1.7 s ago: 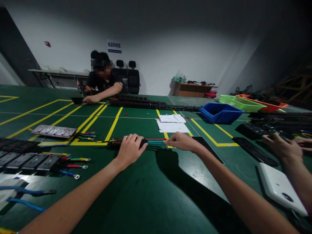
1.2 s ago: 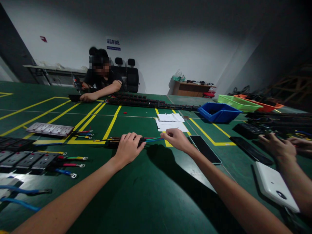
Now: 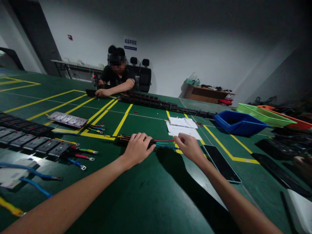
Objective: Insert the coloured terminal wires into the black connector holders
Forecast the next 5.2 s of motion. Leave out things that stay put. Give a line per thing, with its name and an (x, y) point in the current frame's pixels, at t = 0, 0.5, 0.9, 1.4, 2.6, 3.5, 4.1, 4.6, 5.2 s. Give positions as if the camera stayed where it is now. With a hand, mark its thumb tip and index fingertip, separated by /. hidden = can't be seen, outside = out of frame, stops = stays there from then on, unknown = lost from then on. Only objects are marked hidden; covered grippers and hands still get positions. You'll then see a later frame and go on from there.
left hand: (155, 145)/(152, 141) (153, 146)/(151, 136) (142, 146)/(142, 140) (146, 148)/(145, 137) (146, 152)/(151, 141) (152, 154)/(151, 141) (152, 148)/(151, 135) (152, 146)/(150, 133) (151, 145)/(150, 132)
right hand: (175, 137)/(182, 145) (172, 139)/(172, 145) (174, 138)/(172, 139) (175, 138)/(173, 139) (170, 144)/(175, 149) (173, 141)/(180, 150) (172, 139)/(178, 147) (172, 136)/(177, 143) (173, 135)/(176, 143)

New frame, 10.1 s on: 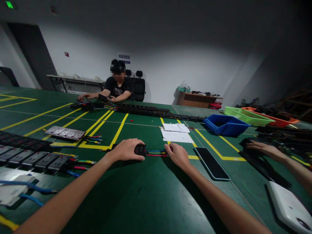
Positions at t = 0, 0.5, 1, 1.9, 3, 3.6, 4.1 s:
black socket strip with coloured wires: (129, 150) (130, 150) (128, 150) (84, 122) (82, 125) stops
black socket strip with coloured wires: (65, 133) (65, 133) (65, 133) (65, 133) (68, 135) (88, 137) (135, 143)
left hand: (144, 160)/(145, 146) (144, 159)/(144, 146) (144, 161)/(145, 146) (93, 128)/(100, 120) (73, 137)/(81, 132) (92, 144)/(101, 136) (142, 143)/(140, 144)
right hand: (166, 145)/(169, 153) (167, 144)/(167, 153) (169, 143)/(170, 153) (170, 143)/(170, 152) (167, 144)/(168, 153) (167, 144)/(168, 154) (174, 141)/(172, 149)

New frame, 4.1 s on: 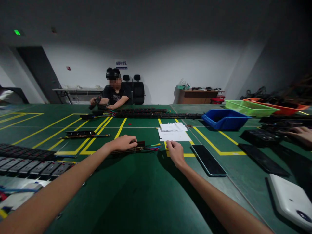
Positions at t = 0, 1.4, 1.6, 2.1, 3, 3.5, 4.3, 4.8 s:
right hand: (169, 141)/(168, 150) (162, 149)/(159, 148) (161, 149)/(158, 141) (162, 142)/(162, 135) (160, 149)/(157, 136) (159, 146)/(158, 144) (158, 147)/(158, 146) (160, 147)/(159, 139)

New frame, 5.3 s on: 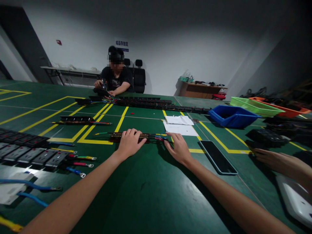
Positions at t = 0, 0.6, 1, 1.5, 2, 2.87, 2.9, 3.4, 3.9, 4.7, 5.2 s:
right hand: (167, 141)/(165, 134) (171, 140)/(168, 136) (169, 142)/(167, 139) (171, 138)/(167, 134) (172, 139)/(169, 135) (170, 139)/(168, 135) (171, 138)/(169, 136) (171, 138)/(169, 141) (169, 136)/(169, 138) (169, 136)/(166, 140) (170, 136)/(167, 132)

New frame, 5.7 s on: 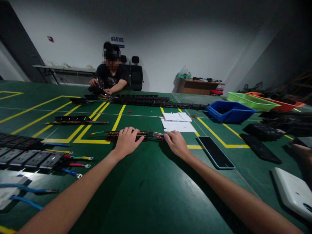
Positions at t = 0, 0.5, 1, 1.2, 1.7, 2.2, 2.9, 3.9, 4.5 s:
right hand: (166, 135)/(163, 137) (167, 137)/(164, 128) (164, 135)/(162, 135) (166, 135)/(163, 131) (164, 135)/(162, 134) (165, 136)/(167, 142) (165, 136)/(165, 138) (167, 134)/(167, 137) (170, 132)/(168, 136)

